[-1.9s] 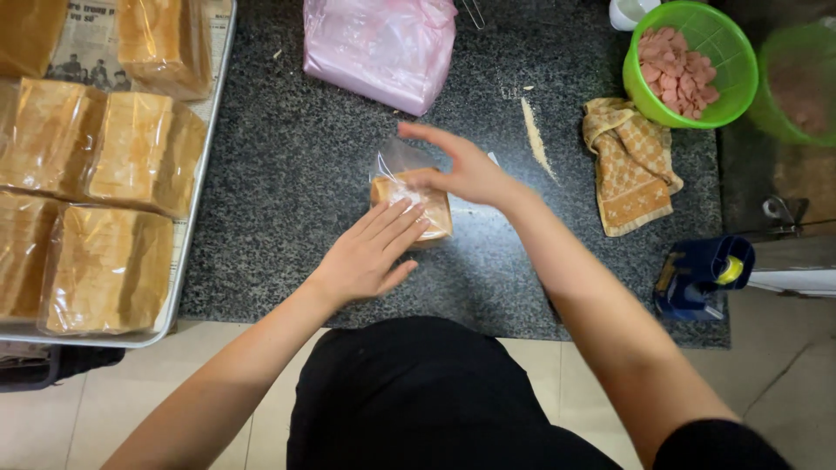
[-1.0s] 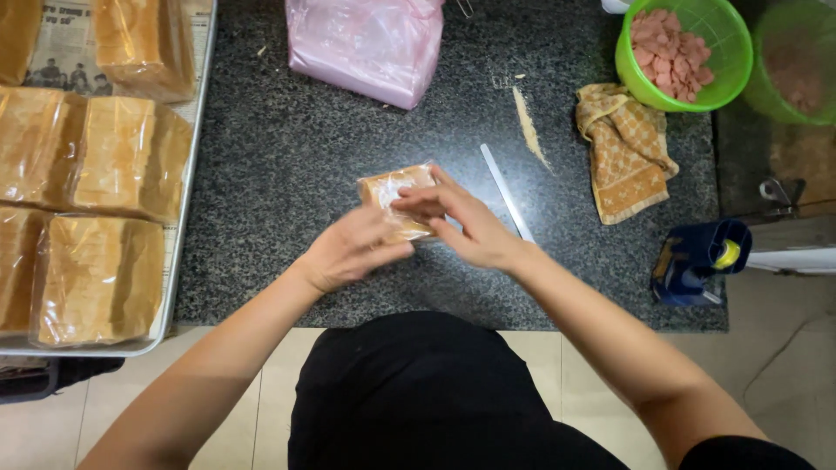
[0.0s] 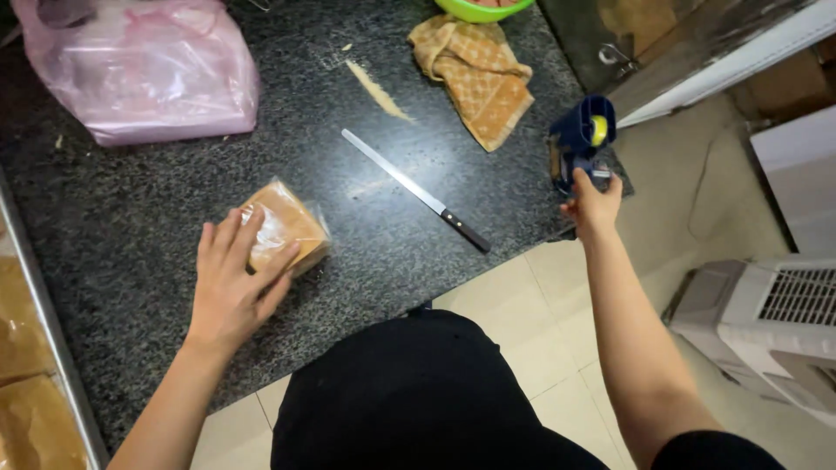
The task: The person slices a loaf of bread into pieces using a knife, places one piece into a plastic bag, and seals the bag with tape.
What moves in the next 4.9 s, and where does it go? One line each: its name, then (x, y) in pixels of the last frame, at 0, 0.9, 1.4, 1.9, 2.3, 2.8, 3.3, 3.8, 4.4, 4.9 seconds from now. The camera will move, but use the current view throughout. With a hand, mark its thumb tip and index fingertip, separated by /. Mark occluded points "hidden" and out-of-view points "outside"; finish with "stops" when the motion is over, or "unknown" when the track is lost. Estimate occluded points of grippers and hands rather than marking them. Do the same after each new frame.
dark blue tape dispenser: (581, 146) (333, 172) stops
strip of clear tape: hidden hidden hidden (381, 197) (385, 205) (382, 208) (375, 217) (343, 247) (313, 266) (307, 267)
left hand: (288, 277)/(296, 244) (286, 277)/(293, 243) (287, 275)/(291, 242) (287, 275)/(292, 241) (287, 274)/(293, 240) (287, 275)/(293, 241) (286, 279)/(291, 246) (289, 280)/(268, 243) (290, 281)/(282, 247) (304, 273)/(280, 245)
right hand: (577, 173)/(602, 171) (365, 205)/(375, 183) (365, 164)/(365, 173) (395, 193)/(391, 195) (400, 191)/(394, 202) (397, 205)/(388, 211) (377, 219)/(374, 221) (344, 245)/(360, 195) (332, 268)/(351, 234) (340, 277)/(348, 250)

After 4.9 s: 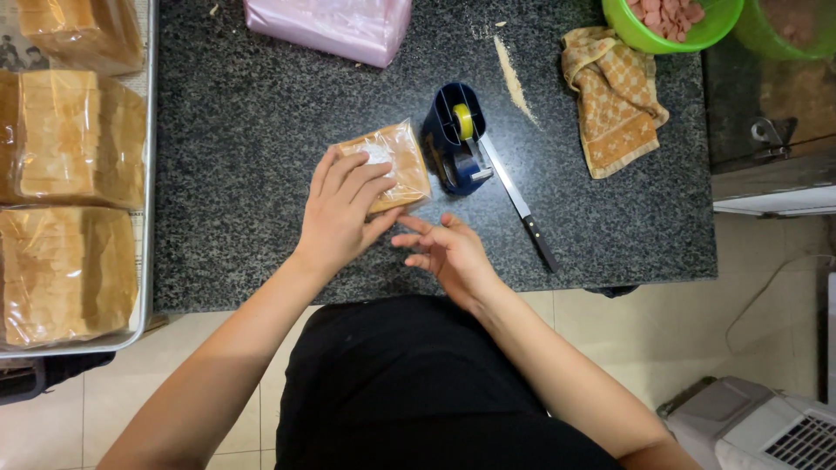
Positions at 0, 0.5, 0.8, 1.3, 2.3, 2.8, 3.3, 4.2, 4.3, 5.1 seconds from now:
bread piece in clear plastic bag: (384, 170) (391, 164) (411, 150) (377, 165) (363, 169) (360, 165) (359, 165) (353, 168) (350, 168) (340, 163)
left hand: (397, 217)/(390, 182) (410, 205)/(408, 103) (424, 204)/(382, 70) (363, 221)/(297, 145) (314, 161)/(298, 136) (274, 171)/(256, 152) (366, 190)/(315, 152) (284, 161)/(284, 144) (272, 163)/(280, 148) (303, 127)/(310, 117)
right hand: (425, 235)/(436, 214) (444, 229)/(432, 236) (439, 200)/(378, 222) (428, 149)/(418, 131) (408, 161)/(405, 126) (415, 146)/(415, 136) (399, 156)/(384, 169) (398, 158)/(387, 144) (402, 153)/(382, 149) (382, 178)/(370, 195)

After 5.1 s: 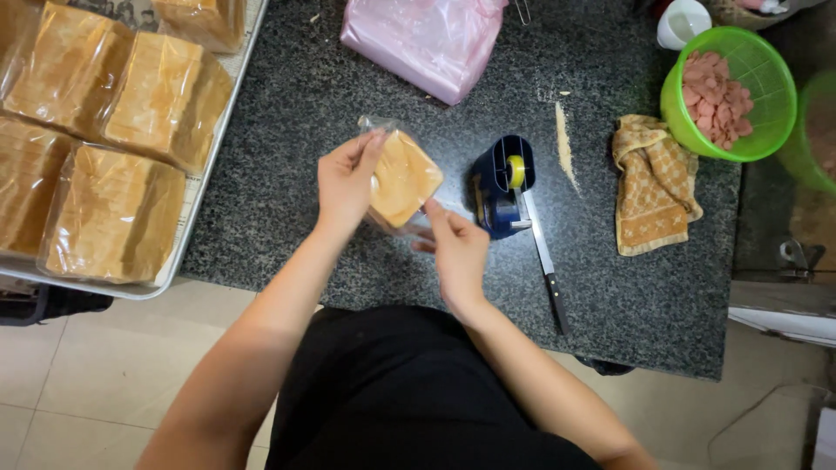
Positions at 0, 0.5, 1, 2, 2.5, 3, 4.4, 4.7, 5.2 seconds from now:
bread piece in clear plastic bag: (400, 180) (393, 180) (391, 174) (387, 178) (392, 176) (382, 179) (392, 184) stops
left hand: (375, 140)/(382, 132) (408, 250)/(405, 210) (391, 227)/(402, 201) (388, 232)/(338, 156) (380, 230)/(334, 157) (398, 234)/(384, 211) (391, 232)/(393, 193) stops
right hand: (436, 204)/(419, 216) (431, 214)/(426, 233) (414, 220)/(409, 226) (434, 181)/(426, 169) (435, 176)/(432, 152) (422, 222)/(413, 193) (382, 144)/(383, 98) (375, 136)/(371, 134) (364, 116)/(364, 104)

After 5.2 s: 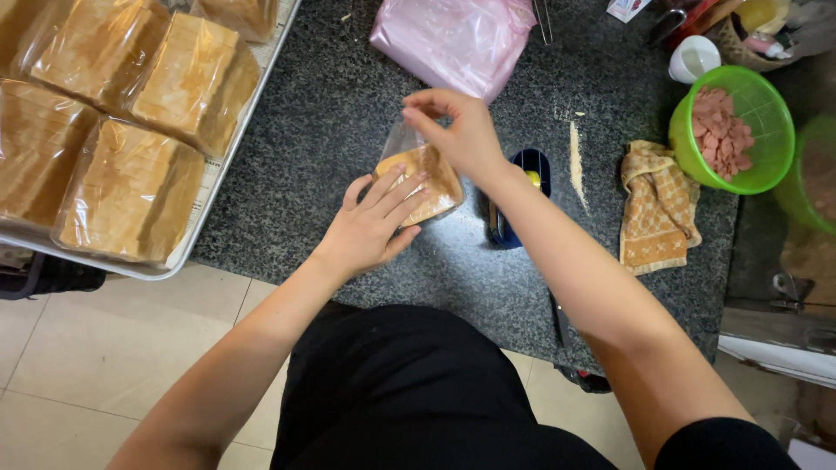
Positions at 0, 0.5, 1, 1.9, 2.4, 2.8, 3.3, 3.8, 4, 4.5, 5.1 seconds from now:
left hand: (417, 230)/(427, 192) (415, 234)/(426, 199) (419, 237)/(430, 197) (418, 238)/(433, 198) (418, 238)/(431, 201) (419, 235)/(427, 202) (417, 236)/(431, 196) (418, 239)/(432, 201) (418, 240)/(429, 198) (413, 198)/(395, 147) (409, 125)/(404, 122)
right hand: (405, 117)/(405, 106) (410, 104)/(414, 110) (404, 134)/(406, 113) (410, 102)/(419, 105) (413, 134)/(418, 129) (436, 188)/(432, 177) (451, 204)/(445, 182) (428, 159)/(428, 127) (418, 147)/(425, 137) (406, 142)/(402, 128) (418, 139)/(418, 109)

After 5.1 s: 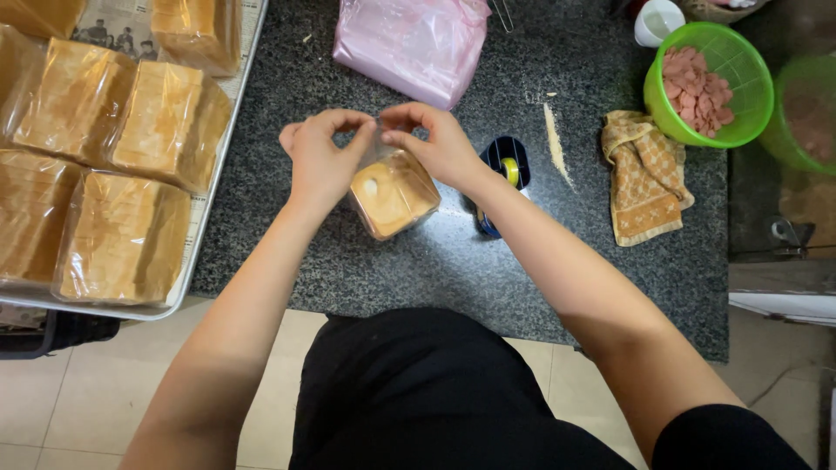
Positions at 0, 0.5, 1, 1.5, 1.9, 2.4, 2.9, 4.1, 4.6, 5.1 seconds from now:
left hand: (373, 129)/(369, 127) (377, 136)/(367, 114) (379, 149)/(365, 122) (379, 166)/(379, 154) (396, 151)/(392, 137) (393, 156)/(394, 144) (375, 127)/(371, 115) (383, 148)/(385, 134) (380, 164)/(378, 148) (371, 172)/(368, 154)
right hand: (386, 142)/(382, 112) (391, 137)/(390, 121) (411, 142)/(409, 129) (426, 258)/(447, 189) (407, 239)/(422, 198) (416, 232)/(420, 220) (419, 183)/(423, 164) (404, 142)/(403, 139) (399, 158)/(391, 148) (412, 151)/(406, 144)

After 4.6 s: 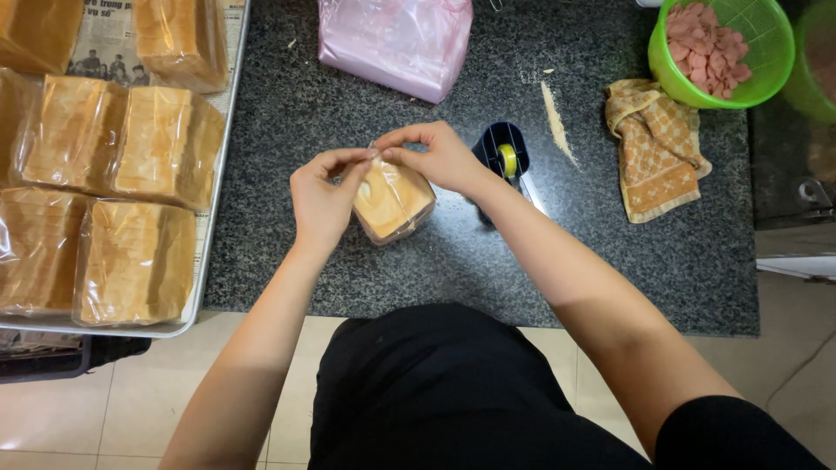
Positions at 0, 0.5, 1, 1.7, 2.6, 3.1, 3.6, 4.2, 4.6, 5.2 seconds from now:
strip of clear tape: hidden hidden hidden hidden hidden hidden (527, 207) (523, 216) (513, 225) (475, 233)
left hand: (367, 165)/(363, 149) (358, 174)/(353, 157) (363, 201)/(384, 169) (378, 224)/(395, 189) (399, 233)/(397, 189) (402, 235)/(399, 186) (404, 234)/(399, 184) (404, 232)/(400, 185) (404, 220)/(402, 187) (395, 203)/(367, 162)
right hand: (386, 156)/(378, 147) (398, 148)/(391, 142) (419, 164)/(399, 165) (427, 250)/(420, 221) (421, 193)/(438, 176) (526, 188)/(521, 195) (542, 208)/(534, 205) (536, 204)/(525, 218) (526, 225)/(517, 223) (478, 237)/(468, 232)

